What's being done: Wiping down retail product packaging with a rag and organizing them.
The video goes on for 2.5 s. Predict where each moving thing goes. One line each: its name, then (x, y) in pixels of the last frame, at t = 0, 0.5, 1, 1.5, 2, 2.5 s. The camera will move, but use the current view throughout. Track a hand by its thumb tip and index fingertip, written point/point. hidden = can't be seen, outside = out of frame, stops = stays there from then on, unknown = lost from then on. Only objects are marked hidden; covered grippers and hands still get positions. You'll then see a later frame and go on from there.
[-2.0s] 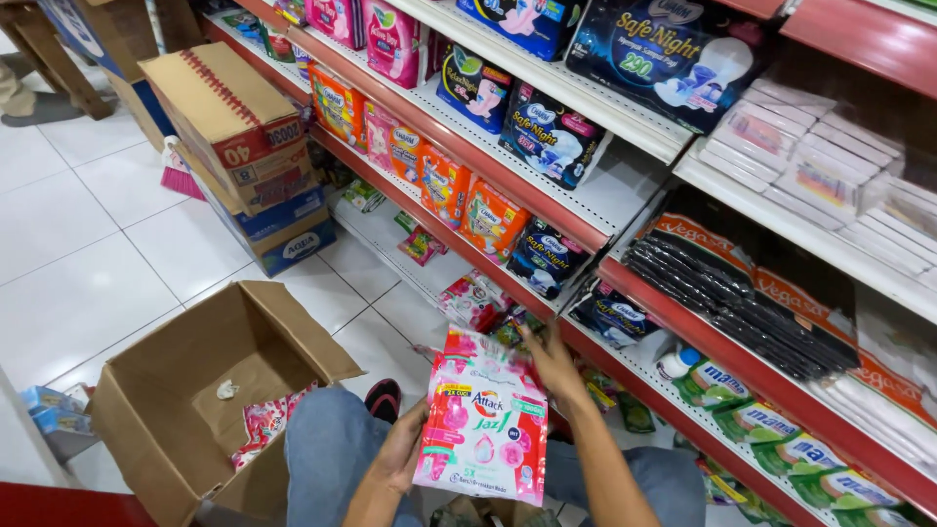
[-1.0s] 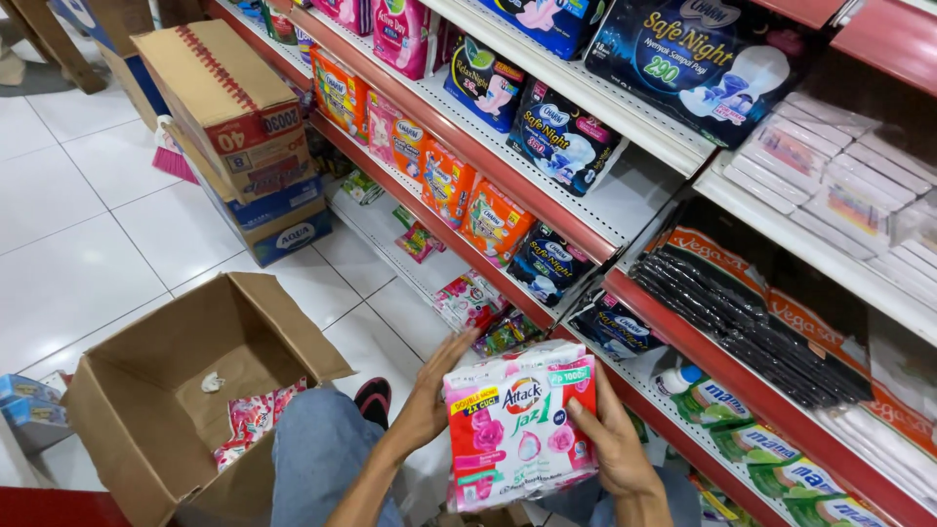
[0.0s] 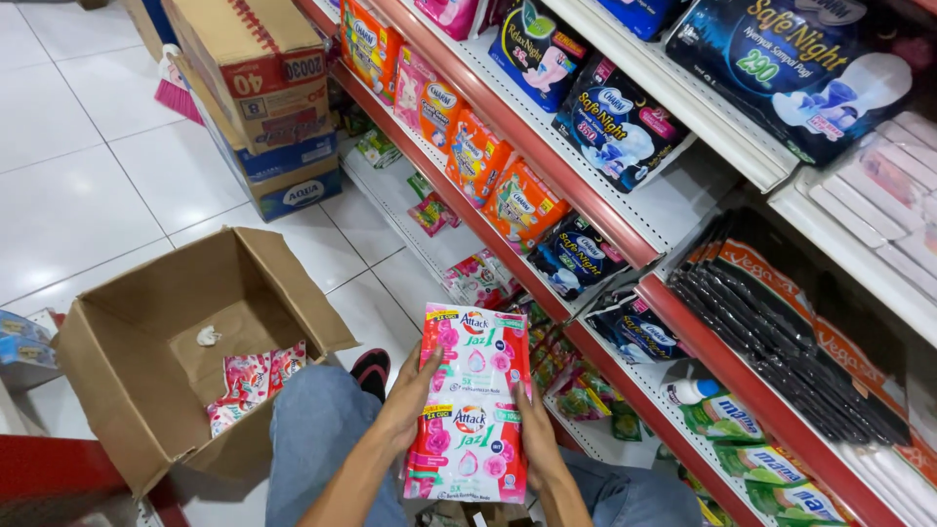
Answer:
stack of pink Attack detergent sachets: (470, 403) (466, 405) (492, 329) (493, 285) (496, 283) (486, 263)
open cardboard box: (198, 351) (198, 351) (213, 337) (247, 346) (250, 332) (251, 330)
left hand: (440, 347)/(446, 336) (340, 310)/(341, 291) (276, 381)/(271, 398) (261, 414)/(261, 424) (272, 392)/(279, 402) (278, 387)/(281, 400)
right hand: (515, 386)/(509, 373) (503, 384)/(493, 378) (518, 321)/(501, 323) (528, 271)/(510, 269) (519, 278)/(534, 275) (472, 298)/(483, 262)

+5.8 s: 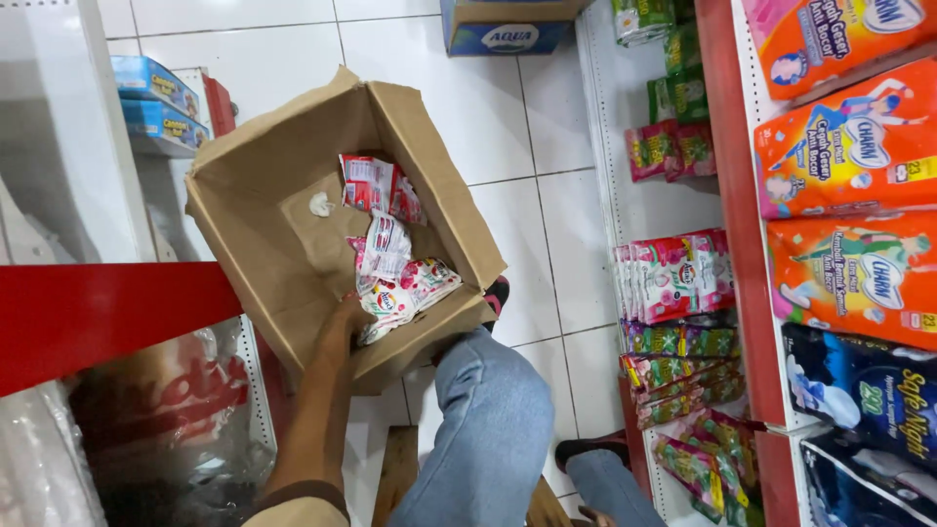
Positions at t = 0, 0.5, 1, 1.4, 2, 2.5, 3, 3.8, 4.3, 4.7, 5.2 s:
strip of white and red Attack sachets: (404, 296) (410, 280) (410, 284) (413, 279) outside outside outside outside outside outside outside
left hand: (390, 312)/(384, 294) (410, 315)/(392, 289) (390, 301)/(387, 301) (396, 261)/(392, 255) outside/(707, 524) outside (695, 503)/(689, 454) (700, 526)/(691, 470) outside/(696, 506) (703, 524)/(691, 500) (673, 472)/(643, 484)

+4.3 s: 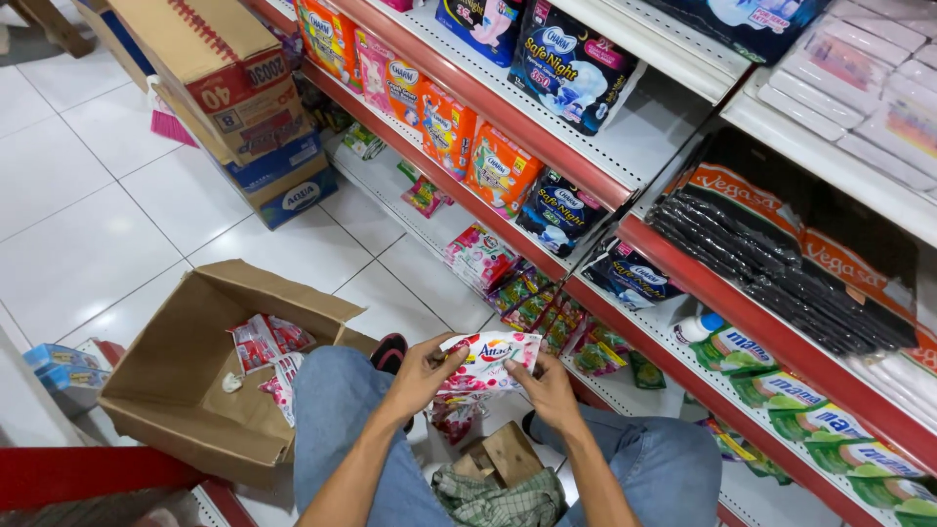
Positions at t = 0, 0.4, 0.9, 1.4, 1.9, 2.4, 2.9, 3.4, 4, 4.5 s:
strip of white and red Attack sachets: (486, 363) (485, 366) (482, 369) (482, 369) (476, 382) (420, 331) (438, 382) (434, 388) (475, 345) (439, 354)
green checkered rag: (498, 498) (498, 498) (498, 498) (498, 498) (498, 498) (493, 460) (445, 301) (436, 319) (413, 372) (465, 409)
left hand: (466, 351)/(470, 344) (459, 346)/(470, 345) (447, 337)/(458, 361) (467, 370)/(491, 369) (434, 329)/(497, 337) (380, 317)/(418, 306) (419, 350)/(460, 347) (424, 360)/(443, 355) (416, 353)/(438, 341) (388, 324)/(447, 328)
right hand: (508, 365)/(503, 360) (505, 369)/(503, 368) (527, 353)/(519, 354) (532, 320)/(518, 326) (541, 321)/(541, 310) (516, 480)/(504, 444) (449, 344)/(461, 298) (435, 361)/(440, 322) (427, 397)/(424, 357) (493, 417)/(482, 387)

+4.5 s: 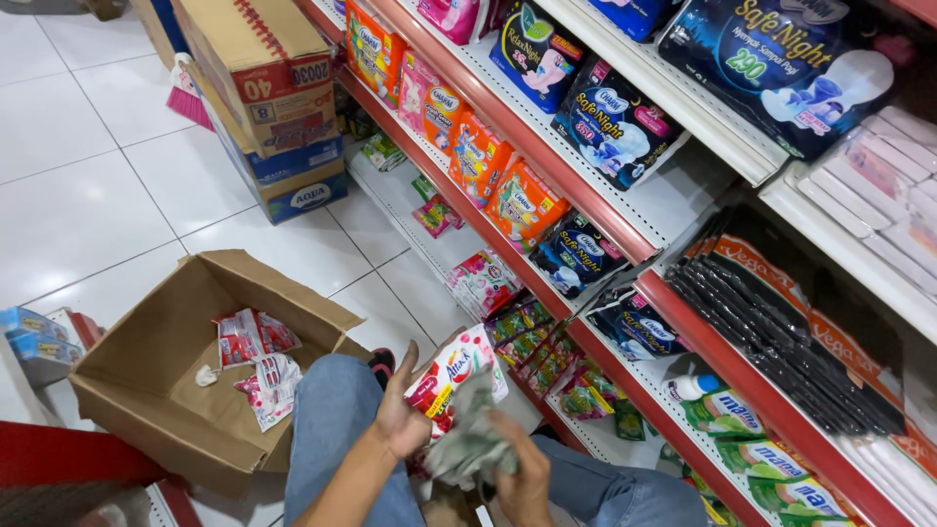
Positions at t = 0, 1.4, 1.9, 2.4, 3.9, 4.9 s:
strip of white and red Attack sachets: (457, 381) (475, 373) (467, 343) (472, 351) (496, 351) (466, 375)
green checkered rag: (471, 439) (574, 388) (466, 373) (467, 402) (453, 382) (523, 421)
left hand: (410, 344)/(467, 355) (449, 362)/(476, 360) (449, 392)/(478, 377) (443, 359)/(488, 368) (440, 375)/(473, 366) (426, 355)/(467, 346)
right hand: (497, 451)/(491, 419) (544, 400)/(548, 389) (450, 403)/(475, 358) (454, 429)/(472, 383) (433, 419)/(445, 355) (539, 422)/(537, 399)

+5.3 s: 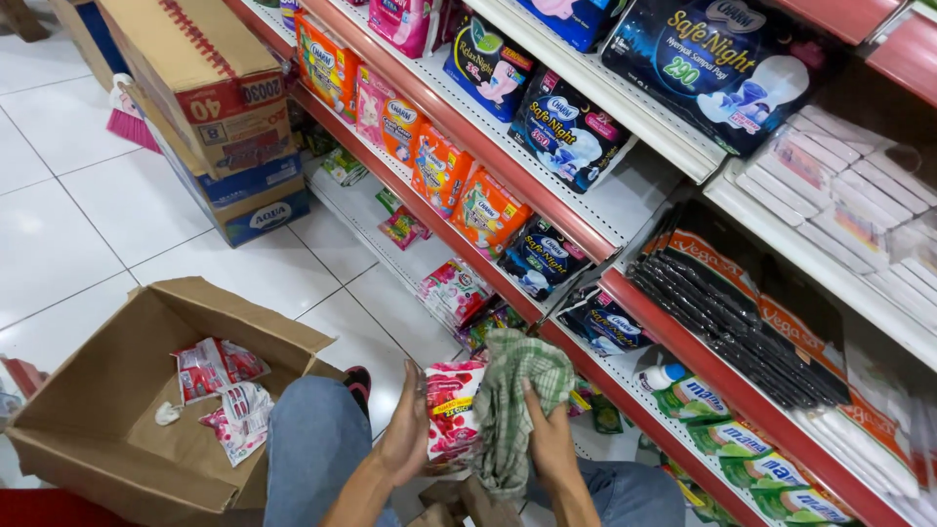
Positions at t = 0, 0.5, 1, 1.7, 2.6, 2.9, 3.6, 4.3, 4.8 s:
strip of white and red Attack sachets: (454, 410) (474, 369) (470, 363) (465, 357) (475, 412) (472, 399) (457, 401) (462, 388) (487, 402)
green checkered rag: (517, 398) (456, 400) (453, 406) (447, 384) (530, 415) (529, 379) (485, 382) (512, 405) (549, 402)
left hand: (407, 364)/(468, 373) (413, 371)/(468, 379) (388, 366)/(465, 374) (386, 360)/(458, 366) (400, 361)/(475, 382) (399, 356)/(480, 372) (405, 362)/(481, 360) (373, 349)/(462, 349) (419, 375)/(443, 380)
right hand: (529, 387)/(526, 370) (442, 436)/(471, 380) (425, 442)/(432, 392) (440, 420)/(453, 373) (533, 377)/(521, 376) (531, 394)/(529, 393) (485, 386)/(485, 370) (516, 404)/(503, 413) (562, 394)/(550, 388)

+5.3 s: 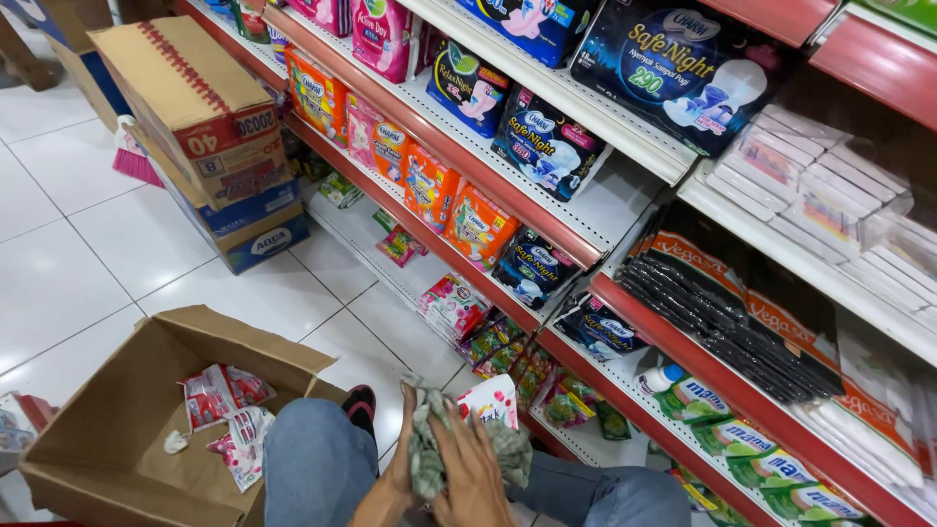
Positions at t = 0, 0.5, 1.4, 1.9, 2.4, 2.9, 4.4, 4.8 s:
strip of white and red Attack sachets: (488, 405) (492, 406) (482, 400) (447, 414) (487, 401) (448, 418) (455, 424) (495, 418)
green checkered rag: (454, 439) (438, 415) (428, 423) (514, 412) (433, 422) (458, 396) (515, 438) (536, 446)
left hand: (404, 392)/(457, 407) (403, 394)/(459, 399) (382, 384)/(442, 391) (357, 372)/(429, 375) (407, 399)/(453, 401) (396, 381)/(449, 380) (431, 399)/(458, 397) (441, 411)/(435, 437)
right hand: (452, 451)/(445, 406) (436, 412)/(449, 390) (422, 445)/(443, 389) (518, 392)/(508, 399) (429, 453)/(432, 404) (447, 435)/(457, 391) (523, 421)/(513, 427) (555, 405)/(540, 403)

